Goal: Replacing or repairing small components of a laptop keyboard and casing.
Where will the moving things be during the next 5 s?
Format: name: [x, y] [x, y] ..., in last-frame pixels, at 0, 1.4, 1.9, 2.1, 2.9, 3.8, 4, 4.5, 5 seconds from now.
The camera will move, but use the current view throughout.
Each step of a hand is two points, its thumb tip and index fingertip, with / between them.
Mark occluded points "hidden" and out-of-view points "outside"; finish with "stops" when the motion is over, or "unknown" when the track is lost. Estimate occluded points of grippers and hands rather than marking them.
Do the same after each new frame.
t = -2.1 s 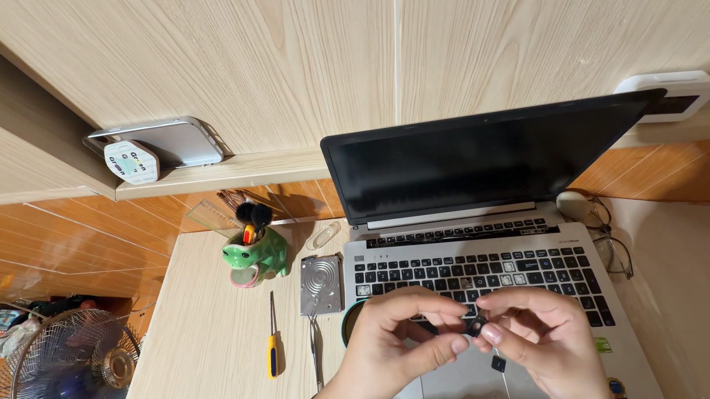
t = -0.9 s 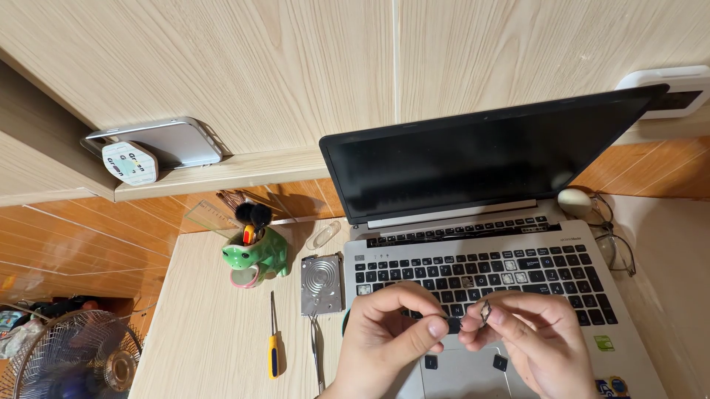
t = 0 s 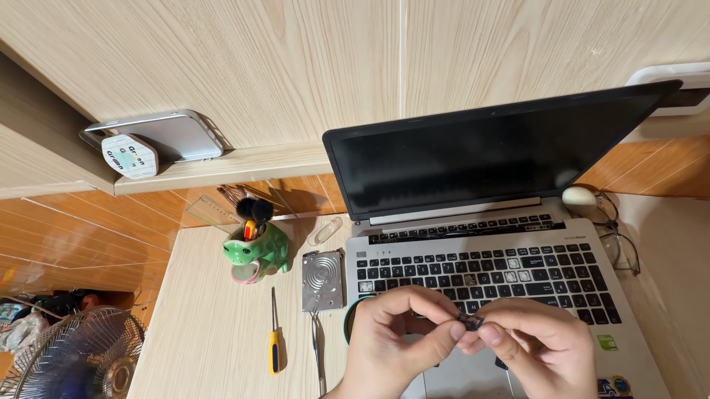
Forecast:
round teal tin: [353, 319] [353, 319] [353, 319] [353, 319] [353, 319] [353, 319] [353, 319] [353, 319] [379, 344]
thin black key hinge frame: [476, 323] [475, 330] [478, 325] [475, 323] [498, 329] outside outside outside [470, 388]
small black key hinge insert with hole: [467, 323] [468, 330] [471, 327] [469, 325] [498, 332] outside outside hidden hidden
left hand: [458, 331]/[449, 326] [460, 335]/[451, 328] [466, 342]/[467, 311] [460, 332]/[464, 315] [488, 340]/[496, 320] outside outside outside outside/[376, 386]
right hand: [486, 329]/[475, 323] [487, 337]/[483, 331] [486, 330]/[487, 329] [495, 324]/[479, 329] [510, 331]/[499, 332] outside/[530, 395] outside outside/[496, 395] [481, 393]/[471, 374]

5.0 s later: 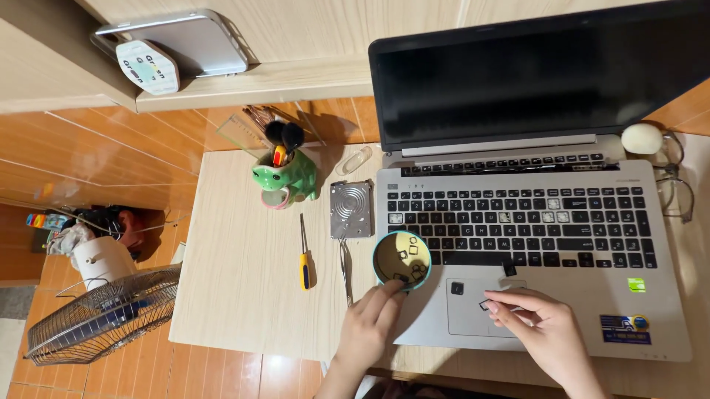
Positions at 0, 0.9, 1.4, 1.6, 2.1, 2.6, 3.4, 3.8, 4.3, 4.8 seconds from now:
round teal tin: [402, 260] [422, 296] [409, 265] [417, 258] stops
thin black key hinge frame: [486, 305] [481, 300] [497, 299] [506, 298] [511, 307] [522, 320] [566, 363] [565, 372] [563, 378] [568, 379]
small black key hinge insert with hole: hidden hidden hidden hidden [516, 328] [524, 336] [549, 369] [550, 371] [551, 375] [558, 376]
left hand: [394, 309]/[398, 295] [395, 337]/[395, 331] [392, 316]/[399, 303] [414, 322]/[417, 316] [515, 338]/[516, 324] [523, 345]/[525, 336] [540, 380]/[524, 358] [543, 386]/[535, 350] [549, 391]/[547, 369] [553, 388]/[547, 383]
right hand: [496, 309]/[488, 293] [486, 302]/[483, 289] [510, 300]/[505, 288] [520, 297]/[513, 285] [523, 300]/[519, 288] [535, 337]/[523, 305] [584, 378]/[564, 351] [584, 391]/[558, 366] [581, 392]/[554, 368] [588, 394]/[551, 369]

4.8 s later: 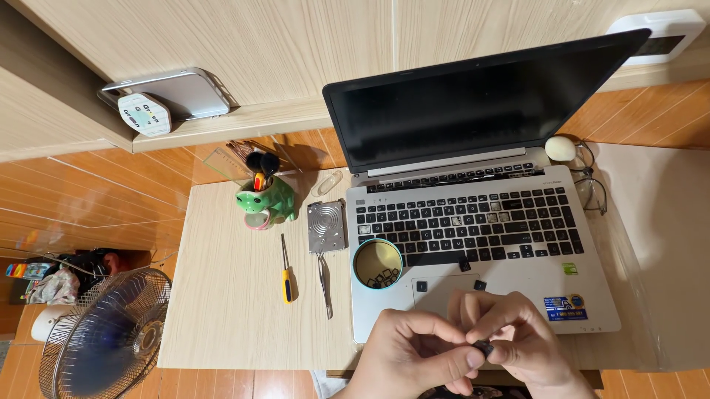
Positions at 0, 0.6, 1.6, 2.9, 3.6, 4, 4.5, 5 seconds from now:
round teal tin: [377, 264] [377, 264] [377, 264] [377, 264] [377, 264] [378, 270] [297, 242] [321, 226]
thin black key hinge frame: [485, 348] [480, 342] hidden [501, 334] [498, 324] [497, 318] [493, 313] [483, 304]
small black key hinge insert with hole: [480, 348] [476, 345] [442, 331] [400, 295] stops
left hand: [472, 356]/[470, 354] [464, 343]/[470, 349] [428, 323]/[436, 333] [388, 308]/[383, 300] [454, 278]/[464, 260] [427, 307]/[435, 295] [309, 279]/[313, 267] [327, 257]/[331, 251]
right hand: [499, 357]/[474, 342] [499, 340]/[473, 332] [513, 326]/[495, 327] [519, 347]/[507, 331] [514, 346]/[514, 337] [506, 323]/[507, 315] [501, 318]/[500, 310] [491, 309]/[486, 302]

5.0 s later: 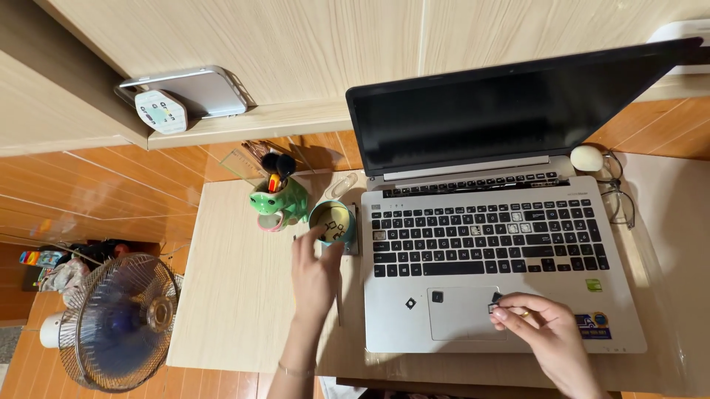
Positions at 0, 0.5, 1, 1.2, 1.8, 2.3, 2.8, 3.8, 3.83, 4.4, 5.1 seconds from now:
round teal tin: [333, 224] [343, 211] stops
wide black keycap: hidden [467, 313] [469, 307] [482, 313] [494, 320] [492, 319] [492, 309] [489, 317] [490, 318] [484, 325] [485, 328]
thin black key hinge frame: [494, 308] [467, 308] [476, 315] hidden hidden hidden hidden [472, 314] [473, 314] [480, 324] [479, 328]
left hand: [338, 255]/[342, 249] [467, 326]/[463, 317] [463, 307]/[459, 300] [484, 327]/[474, 317] [485, 328]/[479, 311] [477, 320]/[471, 308] [475, 321]/[476, 315] [462, 321]/[455, 312] [461, 322]/[455, 313] [474, 338]/[471, 334] [475, 339]/[472, 335]
right hand: [502, 314]/[497, 306] [477, 318]/[470, 309] [490, 315]/[486, 300] [492, 327]/[487, 305] [500, 327]/[495, 305] [498, 323]/[496, 305] [501, 317]/[498, 303] [510, 324]/[499, 325] [510, 324]/[499, 326] [507, 330]/[497, 335] [506, 332]/[497, 340]

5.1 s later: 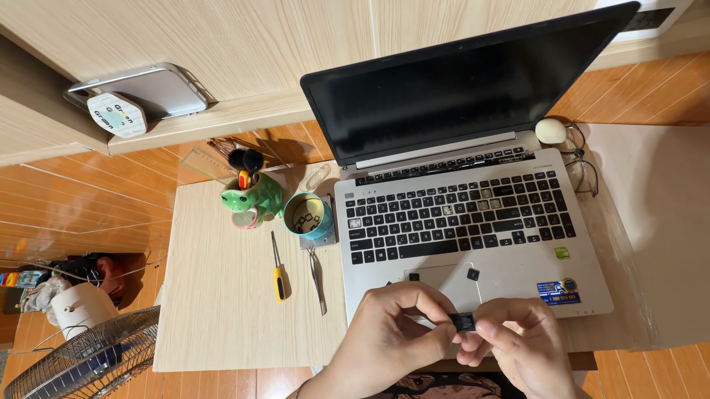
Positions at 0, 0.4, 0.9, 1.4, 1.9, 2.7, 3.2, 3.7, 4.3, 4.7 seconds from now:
wide black keycap: [463, 321] [461, 321] [468, 317] [472, 314] [471, 315] [480, 318] [470, 320] [470, 324] [467, 320] [463, 329]
thin black key hinge frame: [458, 321] [458, 321] [466, 317] [471, 314] [469, 315] hidden hidden hidden hidden hidden
left hand: [451, 335]/[448, 331] [452, 328]/[445, 327] [444, 325]/[449, 316] [457, 332]/[458, 315] [458, 326]/[457, 321] [467, 330]/[473, 311] [464, 327]/[465, 320] [462, 331]/[455, 328] [456, 315]/[467, 315] [450, 335]/[471, 312]
right hand: [486, 321]/[479, 329] [482, 323]/[475, 330] [486, 318]/[479, 312] [490, 316]/[484, 317] [482, 320]/[482, 324] [487, 324]/[480, 328] [473, 331]/[468, 328] [475, 332]/[470, 324] [475, 325]/[460, 316] [475, 337]/[462, 335]

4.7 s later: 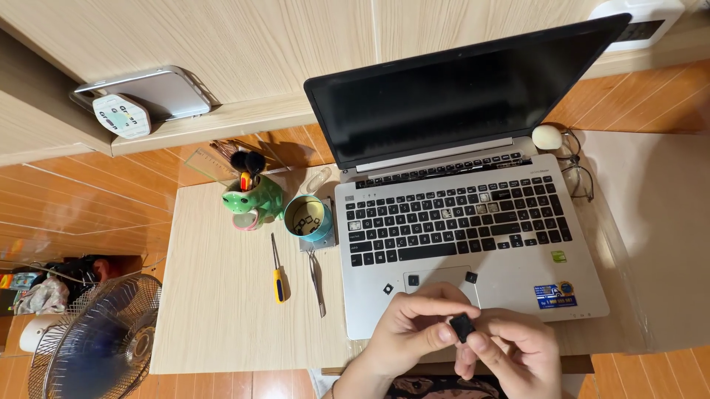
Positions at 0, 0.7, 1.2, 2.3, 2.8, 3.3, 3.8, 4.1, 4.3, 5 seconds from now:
wide black keycap: [461, 326] [447, 358] [352, 223] [367, 216] [355, 219] [357, 221] [360, 220] [360, 225] [360, 220] [359, 219]
left hand: [449, 331]/[470, 309] [438, 361]/[449, 343] [346, 230]/[345, 223] [355, 216]/[355, 213] [350, 250]/[350, 221] [349, 254]/[351, 225] [359, 249]/[354, 222] [360, 253]/[356, 226] [354, 250]/[354, 220] [364, 250]/[356, 223]
right hand: [474, 335]/[460, 333] [464, 353]/[459, 340] [426, 300]/[415, 300] [376, 243]/[366, 222] [380, 246]/[370, 226] [378, 249]/[365, 225] [377, 248]/[365, 231] [379, 249]/[366, 233] [379, 240]/[360, 211] [380, 246]/[371, 228]

